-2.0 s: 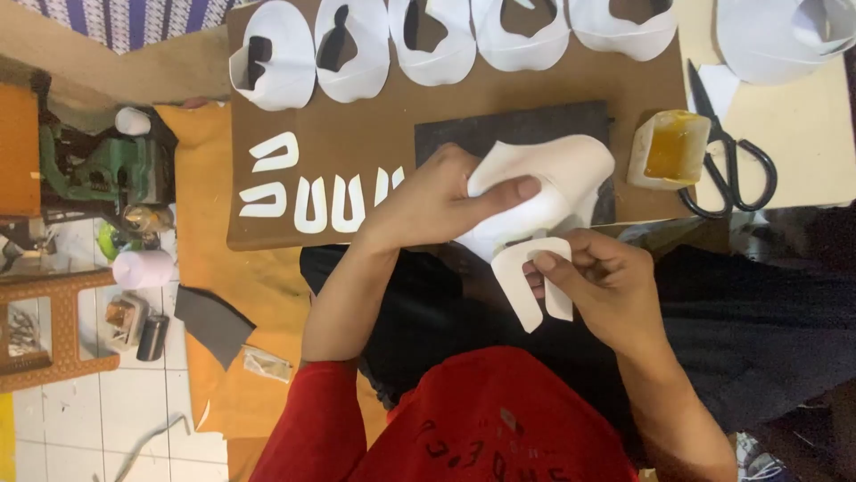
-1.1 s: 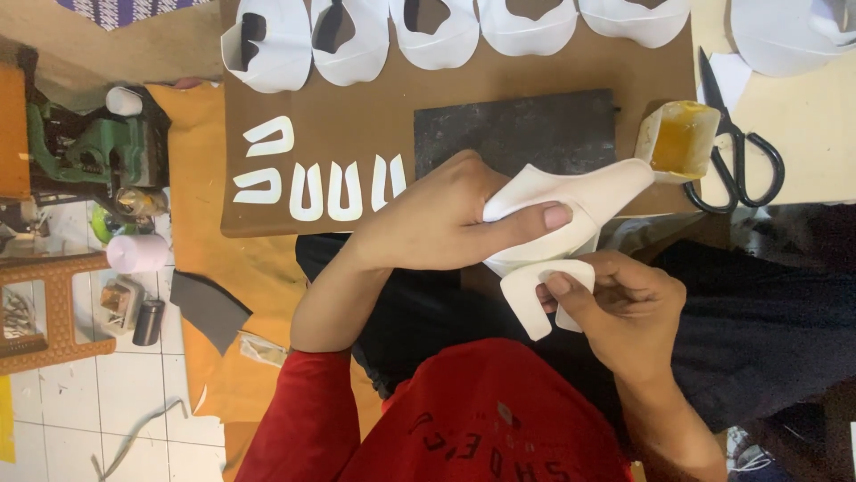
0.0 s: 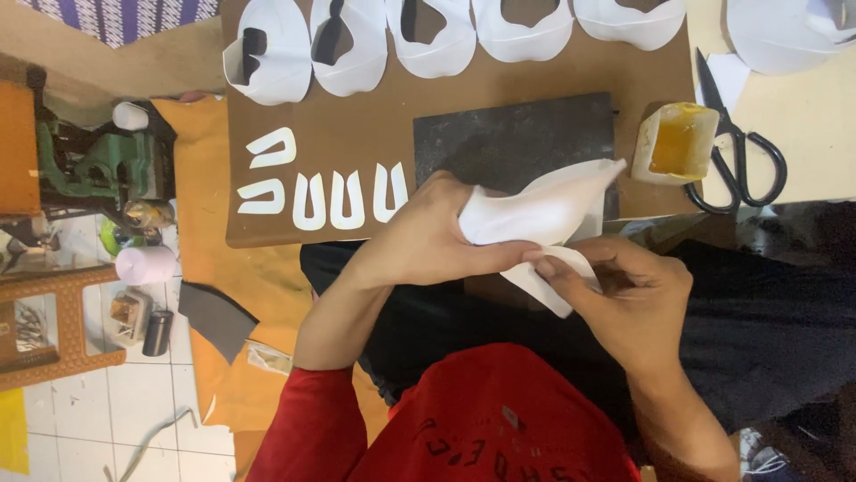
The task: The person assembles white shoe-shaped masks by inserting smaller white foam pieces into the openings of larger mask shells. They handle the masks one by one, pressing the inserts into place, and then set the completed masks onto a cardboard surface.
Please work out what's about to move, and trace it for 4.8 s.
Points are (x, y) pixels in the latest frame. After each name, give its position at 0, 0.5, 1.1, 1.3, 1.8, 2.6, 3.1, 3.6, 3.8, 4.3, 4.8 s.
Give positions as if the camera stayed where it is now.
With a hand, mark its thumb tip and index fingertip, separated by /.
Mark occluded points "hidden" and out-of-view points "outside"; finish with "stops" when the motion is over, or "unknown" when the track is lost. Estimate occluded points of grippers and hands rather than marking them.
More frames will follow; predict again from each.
white shoe-shaped shell: (542, 214) (501, 251) (533, 205) (537, 208) (542, 195) (526, 190) (503, 193) (503, 201) (504, 204) (503, 210) (507, 214)
white U-shaped foam insert: (551, 274) (568, 260) (567, 253) (571, 253) (572, 253) (553, 232) (538, 222) stops
left hand: (531, 259)/(513, 233) (490, 242)/(510, 231) (533, 260)/(511, 255) (531, 258)/(474, 261) (527, 261)/(466, 270) (512, 238)/(513, 200) (505, 232)/(496, 201) (504, 242)/(500, 200) (505, 245)/(500, 201) (501, 256)/(500, 209) (502, 254)/(509, 210)
right hand: (541, 263)/(564, 257) (547, 261)/(567, 252) (555, 256)/(559, 247) (558, 256)/(555, 254) (543, 253)/(579, 252) (525, 236)/(544, 226) (524, 226)/(535, 215) (538, 228)/(552, 219) (539, 227)/(558, 221) (538, 229)/(573, 209) (555, 209)/(557, 212)

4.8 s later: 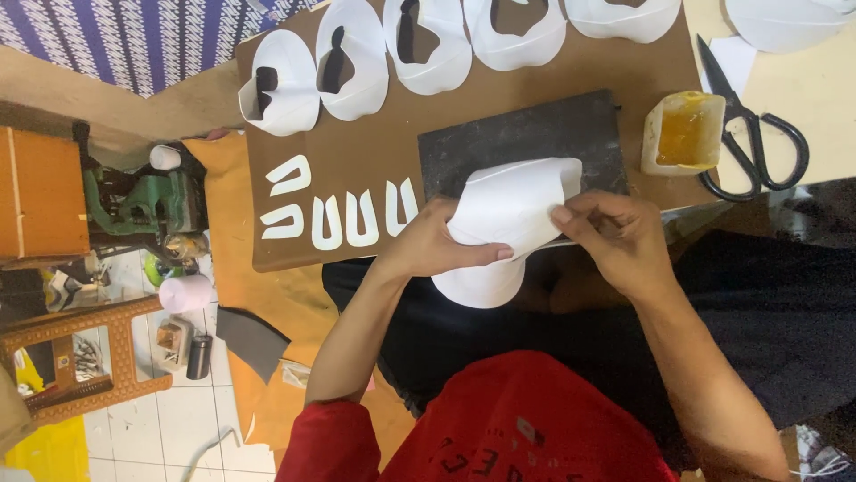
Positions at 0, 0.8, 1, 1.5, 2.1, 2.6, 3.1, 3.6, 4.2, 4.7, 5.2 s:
white shoe-shaped shell: (506, 221) (518, 218) (520, 223) (519, 223) (491, 189) (493, 186) (485, 189) (479, 189) (504, 197) (504, 197) (492, 188)
white U-shaped foam insert: (535, 230) (541, 222) (541, 216) (540, 214) (527, 204) (526, 207) (519, 209) (514, 209) (526, 222) (531, 235) (526, 232)
left hand: (504, 261)/(508, 217) (523, 257)/(506, 202) (535, 247)/(523, 239) (535, 255)/(526, 200) (497, 200)/(490, 176) (507, 222)/(503, 195) (489, 203)/(507, 192) (513, 214)/(487, 187) (514, 202)/(509, 190) (517, 211)/(499, 184) (508, 205)/(491, 175)
right hand: (553, 212)/(556, 215) (529, 232)/(549, 180) (527, 228)/(545, 169) (534, 230)/(544, 182) (532, 224)/(525, 201) (548, 213)/(537, 201) (535, 230)/(535, 220) (522, 258)/(515, 229) (527, 198)/(535, 191) (522, 207)/(535, 199) (527, 219)/(533, 207)

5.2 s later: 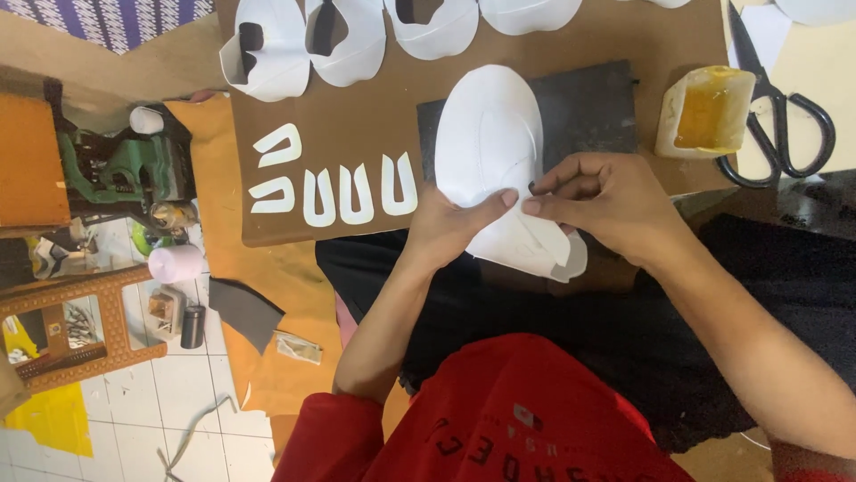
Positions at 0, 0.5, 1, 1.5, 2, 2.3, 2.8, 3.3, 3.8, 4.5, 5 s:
white shoe-shaped shell: (498, 171) (497, 169) (472, 152) (472, 154) (480, 163) (495, 159) (496, 201) (499, 169) (549, 159) (537, 199) (568, 233)
white U-shaped foam insert: (532, 221) (529, 216) (517, 183) (517, 181) (520, 197) (518, 197) (529, 207) (519, 193) (516, 185) (512, 209) (535, 214)
left hand: (514, 191)/(497, 156) (530, 211)/(497, 158) (512, 190)/(462, 145) (518, 170)/(472, 147) (510, 180)/(497, 156) (513, 207)/(501, 162) (361, 166)/(495, 182) (487, 217)/(488, 151) (473, 180)/(460, 150) (509, 187)/(506, 204) (540, 238)/(524, 228)
right hand: (534, 207)/(541, 193) (535, 200)/(540, 192) (537, 206)/(540, 192) (530, 212)/(529, 201) (531, 193)/(509, 199) (517, 203)/(508, 204) (512, 260)/(539, 243) (556, 180)/(569, 141) (522, 200)/(551, 163) (506, 230)/(520, 181) (528, 188)/(553, 161)

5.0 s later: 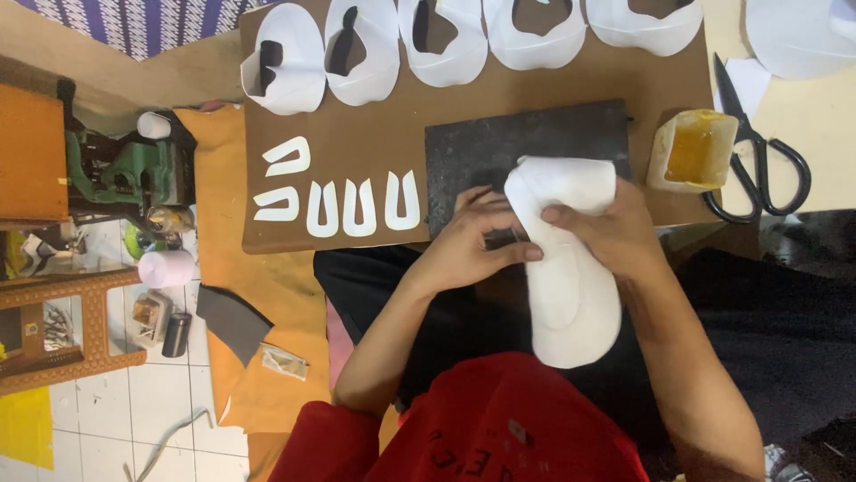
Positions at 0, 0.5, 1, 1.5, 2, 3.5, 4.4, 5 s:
white shoe-shaped shell: (568, 254) (545, 249) (549, 224) (553, 172) (549, 170) (536, 190) outside outside
white U-shaped foam insert: (538, 234) (528, 241) (522, 217) (528, 187) (521, 182) (533, 210) outside hidden
left hand: (544, 256)/(528, 245) (534, 268)/(514, 257) (534, 232)/(511, 237) (535, 205)/(525, 202) (525, 210)/(521, 220) (515, 201)/(518, 181) outside (797, 8)/outside
right hand: (533, 210)/(556, 187) (527, 232)/(553, 197) (556, 185)/(551, 181) (535, 173)/(558, 169) (519, 181)/(547, 171) (550, 212)/(549, 171) outside outside/(842, 13)

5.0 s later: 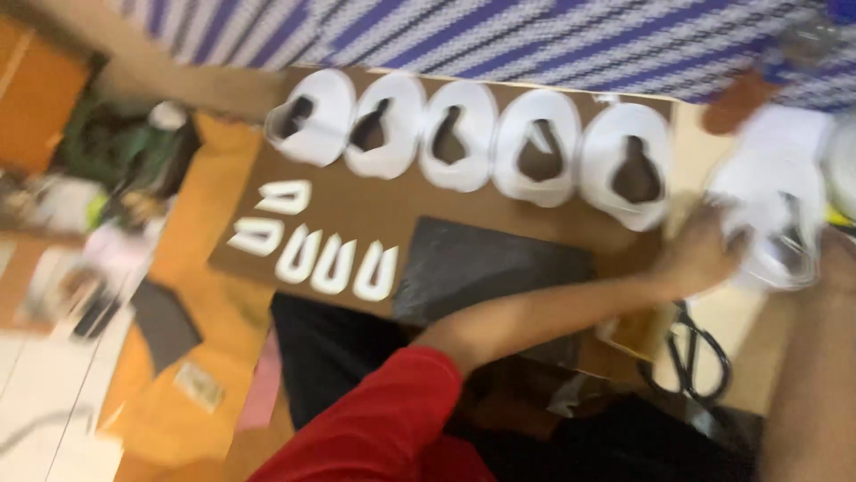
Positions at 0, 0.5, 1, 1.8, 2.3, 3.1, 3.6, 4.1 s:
white shoe-shaped shell: (773, 214) (706, 230) stops
white shoe-shaped shell: (313, 118) (313, 118) (297, 100) (474, 272) (475, 278) (480, 271) stops
white U-shaped foam insert: (376, 270) (376, 270) (376, 270) (376, 270) (376, 270) (379, 258) (484, 363) (494, 391)
left hand: (748, 231)/(736, 204) (311, 143)/(289, 125) (289, 104)/(279, 97) (418, 277)/(435, 267) (404, 264)/(401, 246) (356, 283)/(356, 288) (430, 289)/(443, 293) (481, 255)/(452, 211)

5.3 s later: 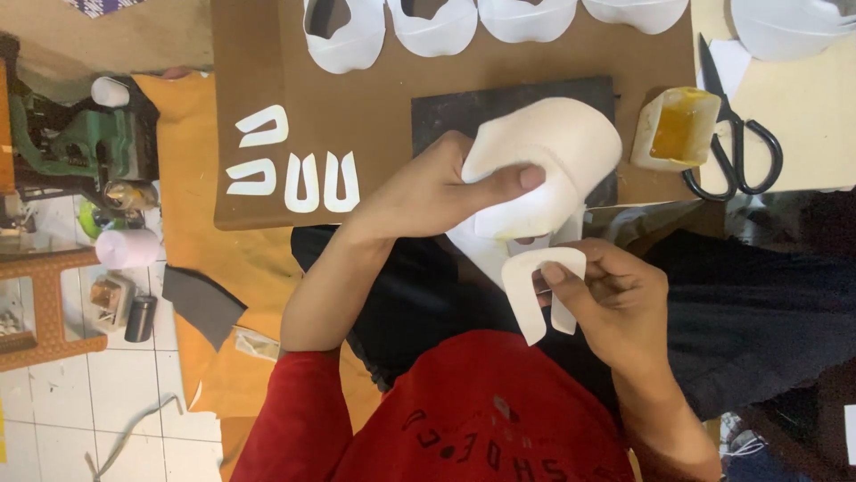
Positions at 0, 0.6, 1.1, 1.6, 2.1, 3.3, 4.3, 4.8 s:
white shoe-shaped shell: (542, 174) (551, 193) (551, 201) (531, 208) (505, 228) (513, 207) (508, 222) (514, 253)
white U-shaped foam insert: (538, 270) (533, 278) (531, 282) (529, 284) (553, 267) (575, 245) (549, 261) (558, 271)
left hand: (531, 175)/(523, 191) (545, 208)/(528, 233) (540, 210)/(522, 234) (526, 262)/(512, 227) (458, 219)/(500, 216) (524, 244)/(480, 257) (519, 248)/(479, 260) (517, 245)/(514, 251)
right hand: (541, 266)/(545, 260) (540, 273)/(542, 275) (536, 277)/(539, 283) (530, 267)/(538, 272) (552, 269)/(555, 258) (539, 255)/(570, 231) (520, 268)/(556, 249) (539, 273)/(558, 261)

